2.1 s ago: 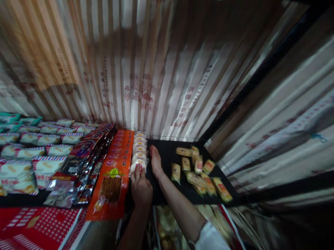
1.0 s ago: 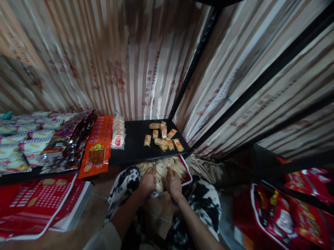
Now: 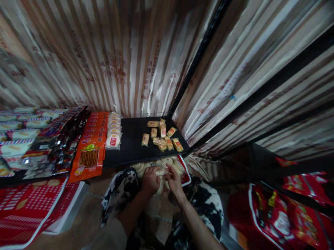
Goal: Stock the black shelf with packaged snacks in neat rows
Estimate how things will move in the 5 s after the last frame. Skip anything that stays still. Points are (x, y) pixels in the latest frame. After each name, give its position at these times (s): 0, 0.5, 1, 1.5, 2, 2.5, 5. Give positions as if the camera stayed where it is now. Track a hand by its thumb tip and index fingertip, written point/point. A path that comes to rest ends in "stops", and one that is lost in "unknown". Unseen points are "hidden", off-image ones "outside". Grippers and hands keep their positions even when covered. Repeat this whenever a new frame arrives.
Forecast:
round white rice cracker packet with red label: (162, 174) (146, 169) (131, 168) (125, 159) (124, 152) (123, 153) (112, 144)
left hand: (158, 177)/(159, 169) (143, 163)/(145, 162) (128, 161)/(129, 161) (121, 154)/(120, 155) (118, 153)/(116, 154) (121, 167)/(120, 165) (117, 149)/(119, 145)
right hand: (166, 172)/(165, 166) (149, 166)/(148, 163) (135, 171)/(134, 169) (128, 161)/(129, 160) (132, 154)/(134, 153) (126, 153)/(129, 149) unknown

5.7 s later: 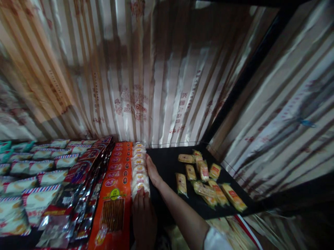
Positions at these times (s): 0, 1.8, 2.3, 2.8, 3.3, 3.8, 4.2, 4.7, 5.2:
round white rice cracker packet with red label: hidden hidden hidden (174, 237) (178, 245) (184, 247) outside outside (156, 217)
left hand: (146, 203)/(147, 192) outside outside outside/(173, 242) outside outside outside outside (149, 235)/(150, 217)
right hand: (148, 156)/(144, 153) outside outside outside outside outside outside outside (166, 234)/(162, 220)

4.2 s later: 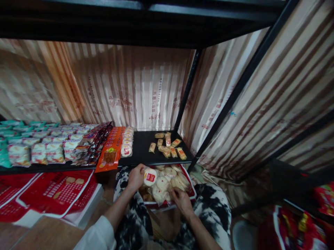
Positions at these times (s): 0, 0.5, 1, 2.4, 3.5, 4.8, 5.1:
round white rice cracker packet with red label: (150, 177) (147, 176) (135, 161) (130, 156) (128, 153) stops
left hand: (143, 170)/(146, 170) (142, 163)/(147, 164) (127, 155)/(129, 151) (127, 156)/(128, 153) (130, 157)/(131, 153) (162, 191)/(162, 182) (162, 189)/(162, 180)
right hand: (172, 190)/(170, 193) (149, 172)/(148, 169) (135, 155)/(136, 155) (131, 153)/(132, 152) (140, 155)/(138, 152) (170, 185)/(167, 180) (171, 183)/(166, 178)

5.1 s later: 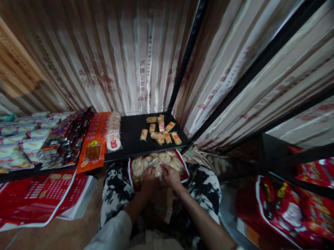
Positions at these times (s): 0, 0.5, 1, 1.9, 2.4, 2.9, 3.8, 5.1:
round white rice cracker packet with red label: (158, 170) (156, 168) (151, 158) (137, 148) (133, 137) (129, 116) (126, 114) (126, 115)
left hand: (156, 178)/(156, 168) (153, 166)/(154, 162) (147, 157)/(145, 157) (134, 147)/(138, 146) (131, 130)/(133, 130) (129, 120)/(132, 115) (130, 120)/(129, 116) (134, 125)/(135, 121)
right hand: (165, 171)/(160, 166) (159, 165)/(159, 162) (154, 156)/(158, 158) (143, 149)/(137, 138) (134, 135)/(133, 134) (132, 118)/(132, 118) (129, 115)/(129, 115) (135, 118)/(134, 116)

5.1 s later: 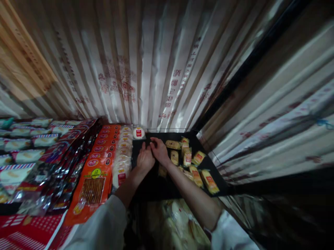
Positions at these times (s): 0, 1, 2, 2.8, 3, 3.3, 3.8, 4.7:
round white rice cracker packet with red label: hidden (154, 215) (158, 228) (161, 235) (166, 224) (158, 212) (153, 195) (141, 138)
left hand: (151, 154)/(151, 147) (154, 220)/(152, 206) (146, 227)/(150, 217) (149, 215)/(152, 209) (149, 208)/(155, 203) (150, 209)/(148, 196) (147, 186)/(152, 178) (143, 149)/(142, 141)
right hand: (152, 143)/(150, 139) (161, 220)/(155, 202) (163, 226)/(161, 208) (168, 225)/(169, 218) (170, 224)/(170, 219) (164, 214)/(166, 201) (160, 190)/(158, 181) (146, 140)/(147, 139)

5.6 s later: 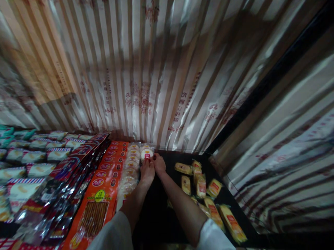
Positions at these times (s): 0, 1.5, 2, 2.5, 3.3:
round white rice cracker packet with red label: (147, 154) (148, 162) stops
left hand: (150, 162)/(150, 158) outside outside outside outside
right hand: (151, 157)/(152, 155) outside outside outside outside

